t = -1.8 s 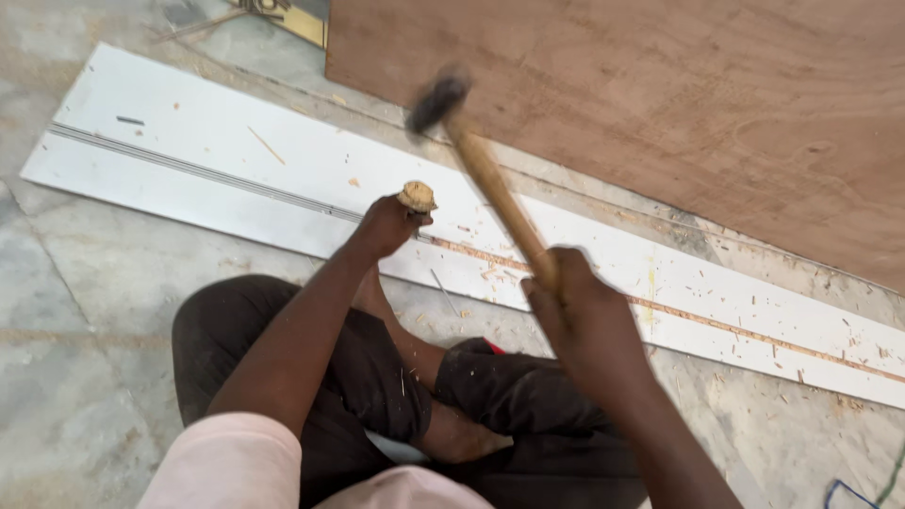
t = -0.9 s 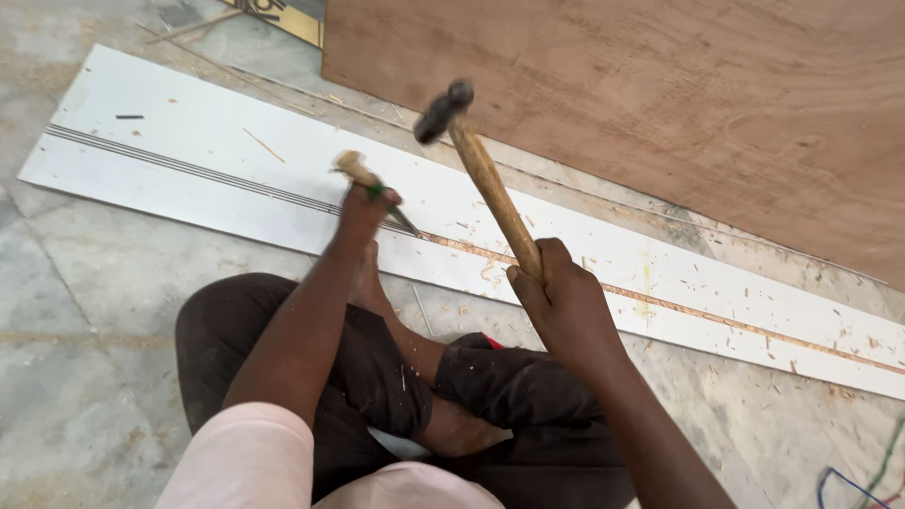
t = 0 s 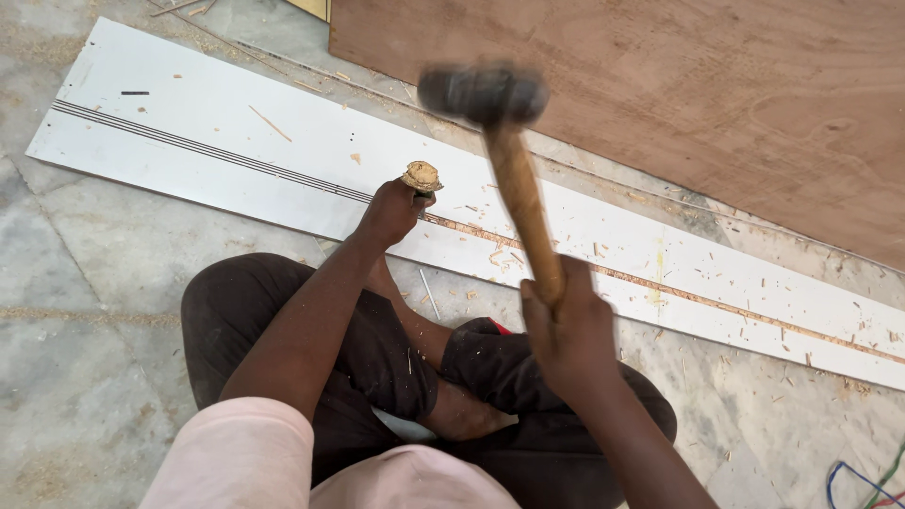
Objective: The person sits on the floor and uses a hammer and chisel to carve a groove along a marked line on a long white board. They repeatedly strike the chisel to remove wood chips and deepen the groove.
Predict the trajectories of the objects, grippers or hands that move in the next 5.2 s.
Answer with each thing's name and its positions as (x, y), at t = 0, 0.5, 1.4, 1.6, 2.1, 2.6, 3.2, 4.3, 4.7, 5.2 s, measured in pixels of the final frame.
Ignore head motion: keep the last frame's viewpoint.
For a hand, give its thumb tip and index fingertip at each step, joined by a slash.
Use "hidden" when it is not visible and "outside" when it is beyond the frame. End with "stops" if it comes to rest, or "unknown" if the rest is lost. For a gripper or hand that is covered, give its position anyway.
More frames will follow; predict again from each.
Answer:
ball-peen hammer with wooden handle: (518, 191) (476, 215) (456, 192) (401, 161) (379, 167) (353, 168) (432, 147) (487, 309) stops
chisel with wooden handle and green collar: (421, 191) (419, 190) (384, 188) (385, 190) (390, 196) (388, 199) (381, 175) (393, 181) stops
left hand: (426, 199)/(425, 198) (429, 201)/(423, 196) (400, 196)/(389, 180) (399, 199)/(389, 185) (408, 200)/(401, 188) (406, 201)/(403, 188) (397, 182)/(391, 173) (410, 195)/(402, 187) stops
right hand: (522, 288)/(544, 270) (509, 276)/(530, 262) (487, 270)/(505, 257) (458, 250)/(476, 229) (443, 233)/(469, 210) (419, 215)/(439, 198) (476, 217)/(498, 205) (475, 321)/(474, 335) stops

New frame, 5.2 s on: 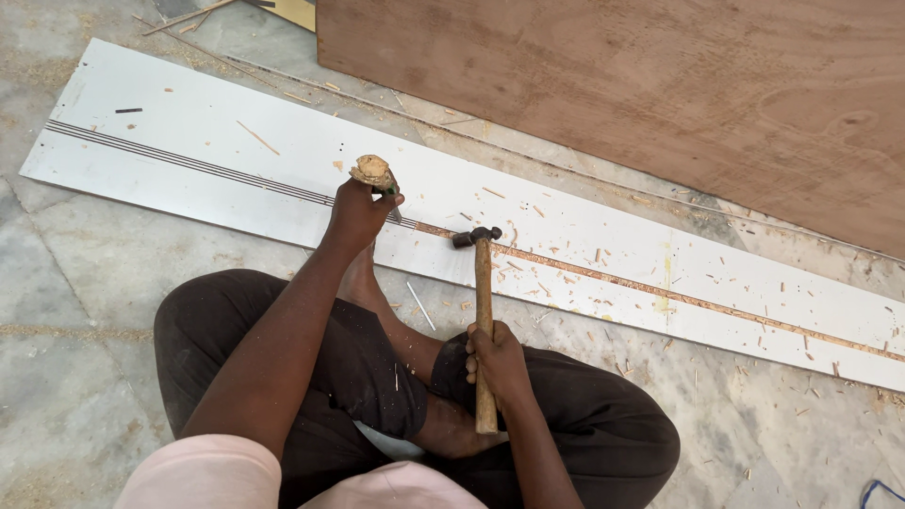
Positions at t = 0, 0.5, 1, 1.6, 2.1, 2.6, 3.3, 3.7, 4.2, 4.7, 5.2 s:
ball-peen hammer with wooden handle: (484, 311) (482, 210) (514, 109) (431, 190) (430, 208) (482, 194) (398, 180) (376, 194) (377, 177) (343, 157) (323, 138)
chisel with wooden handle and green collar: (383, 187) (389, 198) (387, 192) (384, 191) (376, 199) (351, 173) (363, 189) (371, 198) (383, 199) (370, 192) (374, 191)
left hand: (399, 198)/(391, 190) (403, 205)/(388, 195) (398, 200)/(387, 185) (399, 200)/(388, 190) (396, 204)/(384, 188) (371, 181)/(361, 172) (379, 192)/(373, 186) (386, 195)/(381, 188) (397, 204)/(389, 199) (385, 196)/(377, 188) (392, 194)/(383, 186)
right hand: (471, 325)/(471, 338) (487, 297)/(506, 274) (538, 253)/(561, 222) (469, 260)/(490, 239) (472, 258)/(492, 244) (496, 268)/(511, 268) (446, 252)/(462, 231) (428, 240)/(449, 221) (438, 225)/(456, 205) (418, 218)/(438, 189) (418, 207)/(437, 182)

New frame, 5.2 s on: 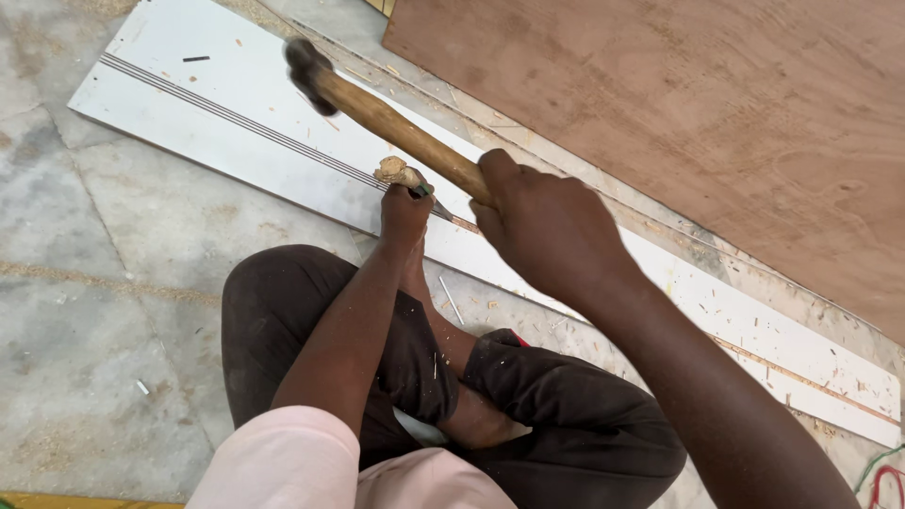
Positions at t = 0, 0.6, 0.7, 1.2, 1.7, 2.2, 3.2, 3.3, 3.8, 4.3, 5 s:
ball-peen hammer with wooden handle: (406, 137) (426, 142) (439, 155) (529, 190) (513, 207) (499, 203) (525, 145) (566, 87) (520, 176) (504, 193) (518, 146)
chisel with wooden handle and green collar: (417, 189) (411, 186) (408, 182) (421, 172) (422, 171) (423, 174) (421, 171) (420, 172) (407, 169) (422, 167) (427, 168)
left hand: (434, 196)/(426, 186) (424, 189)/(414, 179) (420, 188)/(411, 179) (439, 182)/(423, 170) (438, 180)/(424, 170) (437, 182)/(423, 170) (436, 180)/(421, 167) (435, 180)/(423, 169) (427, 173)/(414, 165) (439, 176)/(425, 169) (441, 177)/(429, 165)
right hand: (485, 218)/(506, 196) (487, 214)/(508, 189) (494, 223)/(517, 202) (541, 269)/(551, 266) (524, 284)/(535, 277) (516, 283)/(529, 271) (550, 233)/(570, 227) (577, 215)/(602, 202) (539, 260)/(554, 254) (523, 272)/(535, 266) (539, 257)/(558, 235)

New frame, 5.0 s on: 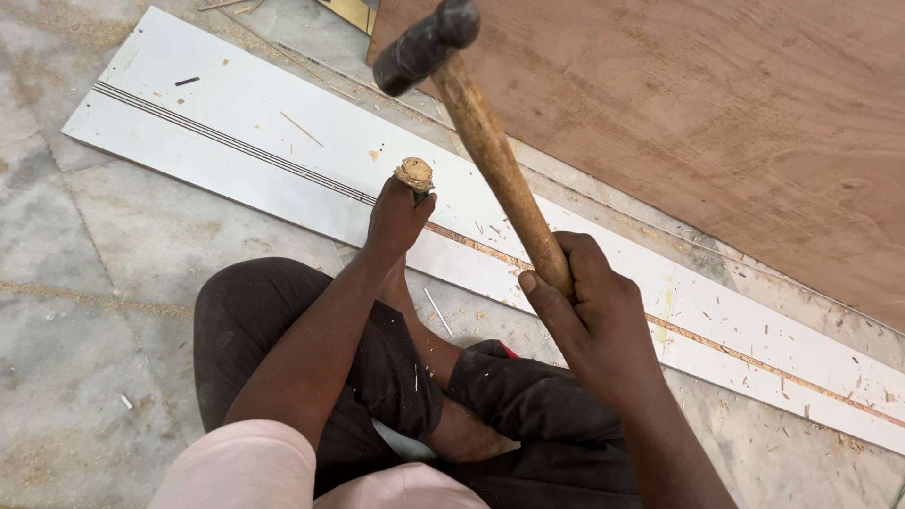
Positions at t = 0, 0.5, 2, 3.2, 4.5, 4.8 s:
ball-peen hammer with wooden handle: (499, 167) (495, 170) (528, 283) (520, 278) (478, 273) (478, 273)
chisel with wooden handle and green collar: (419, 189) (419, 192) (256, 158) (357, 141) (503, 247) (471, 270)
left hand: (433, 198)/(421, 186) (432, 199)/(421, 186) (285, 145)/(276, 139) (402, 179)/(403, 145) (232, 490)/(266, 435) (297, 391)/(323, 351)
right hand: (525, 276)/(544, 252) (523, 276)/(541, 253) (538, 328)/(561, 318) (529, 303)/(543, 269) (505, 266)/(493, 270) (472, 294)/(467, 299)

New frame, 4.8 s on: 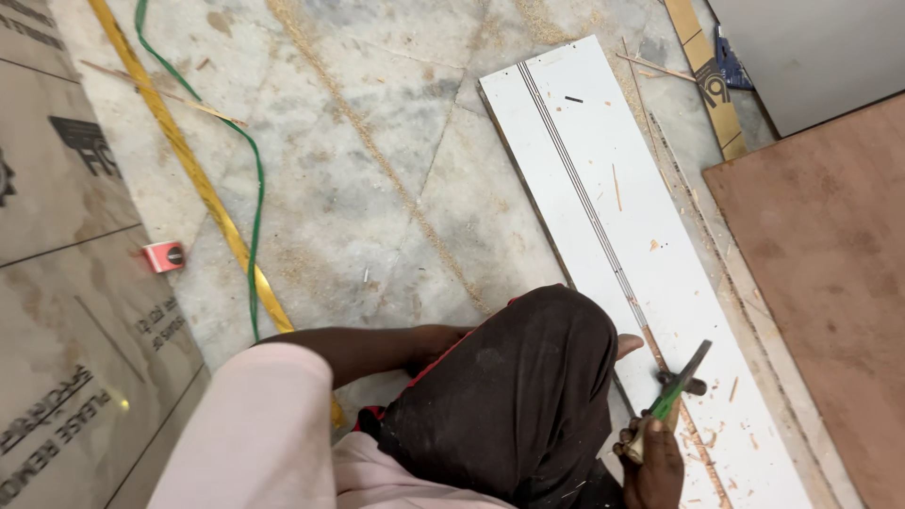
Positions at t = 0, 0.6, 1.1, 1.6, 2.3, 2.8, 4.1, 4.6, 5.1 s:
chisel with wooden handle and green collar: (667, 400) (658, 399) (662, 403) (665, 404) (672, 414) (681, 416) (806, 277) outside outside
left hand: (446, 375)/(489, 362) (409, 334)/(431, 277) (350, 427)/(392, 386) (332, 395)/(372, 360) (429, 381)/(469, 361) (354, 103)/(308, 57) (360, 211)/(385, 162) (387, 179)/(407, 145) (375, 195)/(391, 173)
right hand: (656, 423)/(641, 419) (652, 418)/(638, 415) (657, 418)/(644, 415) (660, 421)/(645, 419) (664, 431)/(650, 431) (673, 432)/(656, 428) (796, 315)/(770, 328) outside outside

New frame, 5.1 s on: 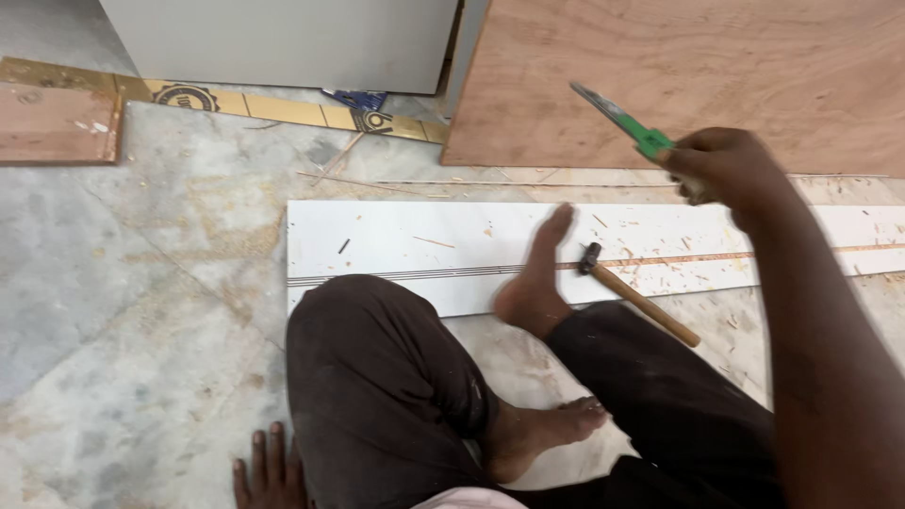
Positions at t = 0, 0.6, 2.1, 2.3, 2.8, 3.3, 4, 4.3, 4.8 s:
ball-peen hammer with wooden handle: (636, 298) (636, 298) (677, 265) (659, 273) (667, 309) (670, 305) (672, 302) (685, 301) (734, 235)
chisel with wooden handle and green collar: (645, 139) (545, 251) (527, 250) (516, 262) (537, 216) (553, 215) (554, 222) stops
left hand: (306, 471)/(293, 441) (302, 361)/(268, 327) (544, 251)/(544, 243) (531, 263)/(531, 255) (558, 221)/(553, 215) (572, 220)/(564, 217) (566, 224)/(559, 220) stops
right hand: (664, 157)/(668, 165) (554, 241)/(532, 253) (684, 325)/(696, 299) (667, 327)/(677, 316) (650, 395)/(652, 395) (628, 386)/(628, 383) (618, 385)/(616, 377) (644, 380)/(641, 369) (705, 315)/(694, 308)

